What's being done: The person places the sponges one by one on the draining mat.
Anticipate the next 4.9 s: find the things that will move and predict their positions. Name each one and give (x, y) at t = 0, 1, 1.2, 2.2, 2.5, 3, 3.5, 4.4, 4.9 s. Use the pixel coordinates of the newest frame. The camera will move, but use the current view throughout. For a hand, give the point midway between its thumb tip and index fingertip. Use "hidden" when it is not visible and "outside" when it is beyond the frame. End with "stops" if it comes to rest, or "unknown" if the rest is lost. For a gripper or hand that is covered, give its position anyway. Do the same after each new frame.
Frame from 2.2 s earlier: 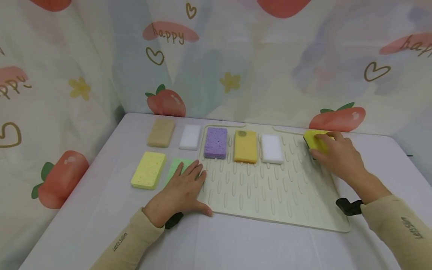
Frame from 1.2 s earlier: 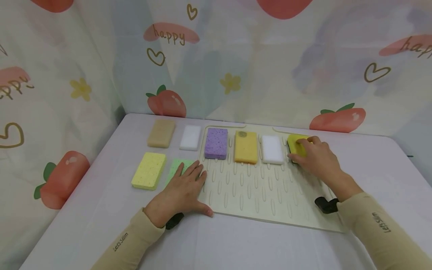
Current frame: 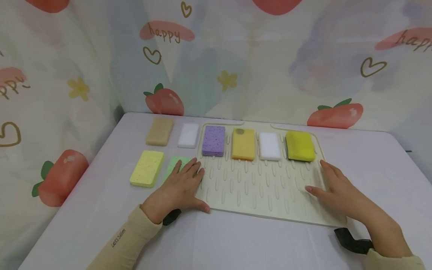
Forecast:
light green sponge: (177, 173) (177, 173) (177, 173) (177, 173) (177, 173) (177, 173) (178, 176) (201, 173) (224, 174)
right hand: (318, 174) (321, 195) (322, 196) (326, 196) (330, 199) stops

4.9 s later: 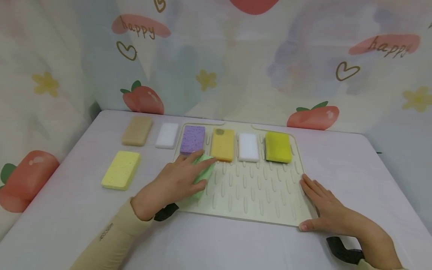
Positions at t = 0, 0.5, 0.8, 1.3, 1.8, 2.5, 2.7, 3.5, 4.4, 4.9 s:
light green sponge: (199, 176) (217, 179) (229, 180) (246, 183) (261, 190) (278, 194) (283, 194) (287, 196) stops
left hand: (219, 169) (236, 178) (248, 187) (257, 189) (275, 197) (290, 197) (295, 198) (298, 203) (272, 199) (237, 192)

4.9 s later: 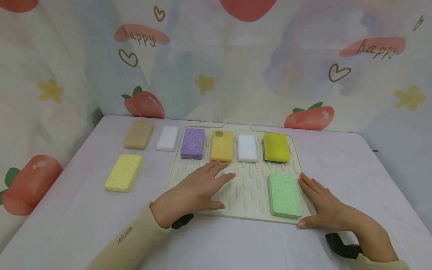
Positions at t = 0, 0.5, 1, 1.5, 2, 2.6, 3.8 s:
pale yellow sponge: (124, 173) (124, 173) (124, 173) (124, 173) (124, 173) (125, 172) (133, 174)
left hand: (237, 191) (216, 188) (189, 180) (172, 176) (158, 177) (147, 178) (151, 177)

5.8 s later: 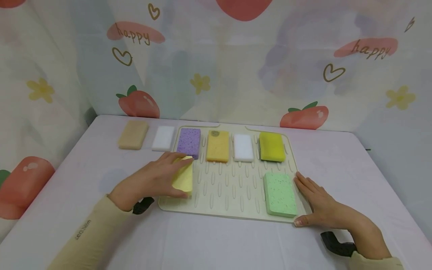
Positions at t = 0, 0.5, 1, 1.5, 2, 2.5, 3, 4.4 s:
pale yellow sponge: (180, 175) (196, 177) (211, 177) (226, 180) (238, 184) (244, 190) stops
left hand: (199, 177) (215, 178) (228, 180) (243, 183) (254, 186) (260, 193) (254, 193) (229, 172)

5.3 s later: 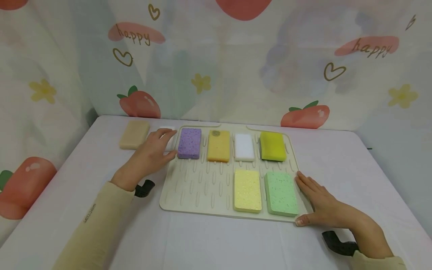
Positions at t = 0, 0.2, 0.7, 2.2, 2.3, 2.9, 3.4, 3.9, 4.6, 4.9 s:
white sponge: (163, 138) (163, 138) (164, 138) (162, 136) (161, 136) (162, 137) (171, 146) (184, 155) (202, 169) (209, 174)
left hand: (184, 142) (181, 138) (178, 136) (175, 136) (174, 135) (175, 138) (183, 146) (195, 155) (214, 167) (221, 171)

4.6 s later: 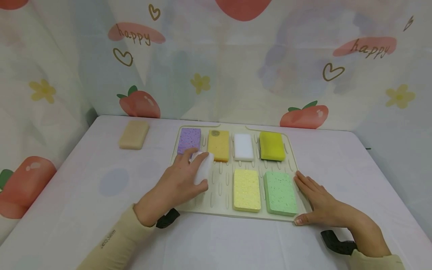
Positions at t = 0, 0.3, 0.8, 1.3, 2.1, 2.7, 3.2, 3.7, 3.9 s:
white sponge: (202, 169) (208, 173) (215, 180) (216, 185) stops
left hand: (214, 166) (220, 170) (227, 176) (232, 181) (230, 178) (215, 165) (193, 152) (177, 140) (173, 138)

